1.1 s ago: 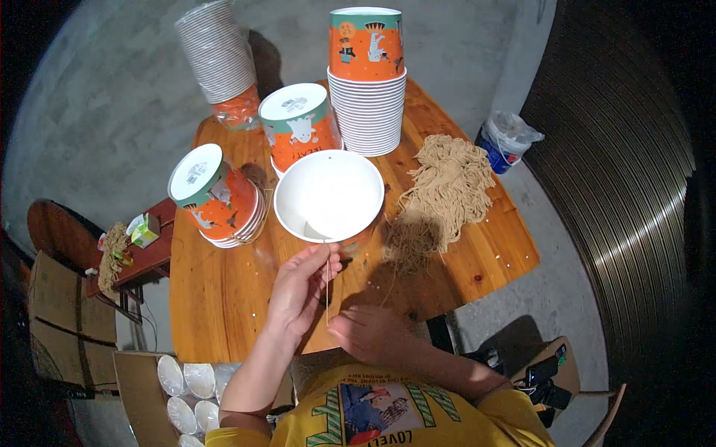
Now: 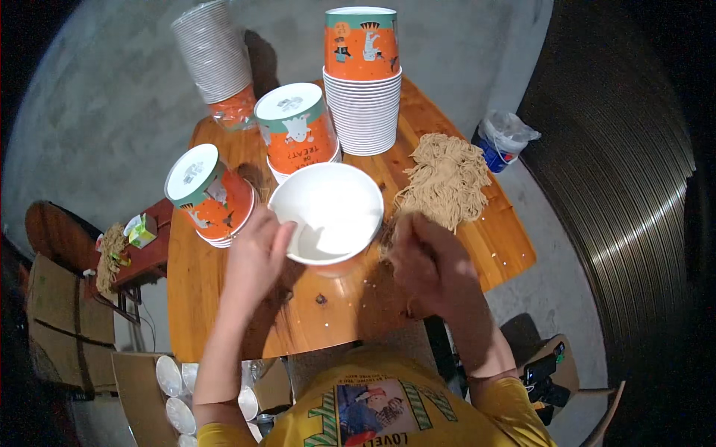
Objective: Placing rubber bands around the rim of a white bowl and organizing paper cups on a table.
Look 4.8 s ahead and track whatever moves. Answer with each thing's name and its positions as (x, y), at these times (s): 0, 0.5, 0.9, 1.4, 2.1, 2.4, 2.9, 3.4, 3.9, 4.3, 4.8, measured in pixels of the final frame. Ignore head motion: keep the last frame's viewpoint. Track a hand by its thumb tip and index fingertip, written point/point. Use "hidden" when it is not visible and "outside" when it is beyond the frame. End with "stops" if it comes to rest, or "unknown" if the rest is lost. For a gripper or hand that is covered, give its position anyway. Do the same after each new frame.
paper bucket with white interior: (327, 217) (301, 228) (301, 228) (301, 228) (301, 225) (303, 225) (302, 224) (303, 225) (301, 226) (303, 226) (298, 221)
piece of tan twine: (390, 227) (358, 207) (363, 214) (360, 219) (358, 217) (359, 217) (358, 218) stops
left hand: (291, 229)/(282, 234) (312, 284)/(302, 274) (357, 298)/(357, 293) (343, 298)/(336, 289) (314, 281)/(317, 264) (317, 281)/(322, 262) (334, 283)/(332, 274) (326, 276)/(326, 257) (329, 272)/(326, 252) (328, 270)/(323, 247) (328, 254)/(328, 255)
right hand: (402, 242)/(390, 251) (384, 210)/(383, 226) (388, 231)/(375, 234) (355, 303)/(358, 297) (352, 282)/(360, 282) (355, 278)/(360, 279) (352, 285)/(357, 281) (349, 273)/(355, 272) (342, 265)/(350, 263) stops

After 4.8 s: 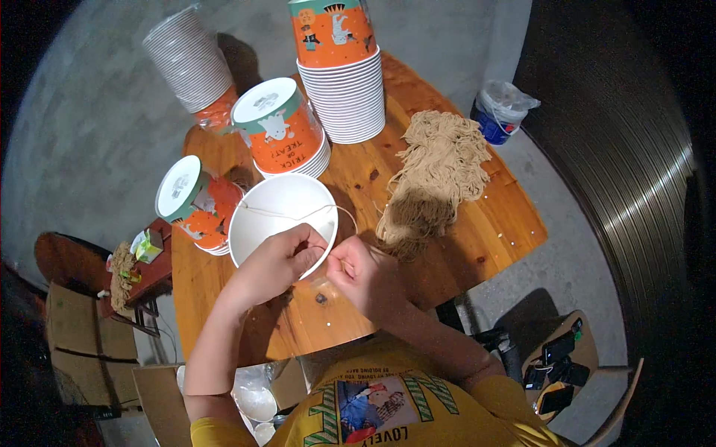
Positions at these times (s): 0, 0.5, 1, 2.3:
piece of tan twine: (341, 209) (333, 205) (314, 224) (341, 228)
left hand: (318, 253)/(319, 253) (308, 238)/(300, 239) (316, 241)/(318, 219) (339, 239)/(341, 239)
right hand: (333, 260)/(342, 257) (341, 255)/(347, 246) (320, 237)/(323, 238) (353, 244)/(359, 237)

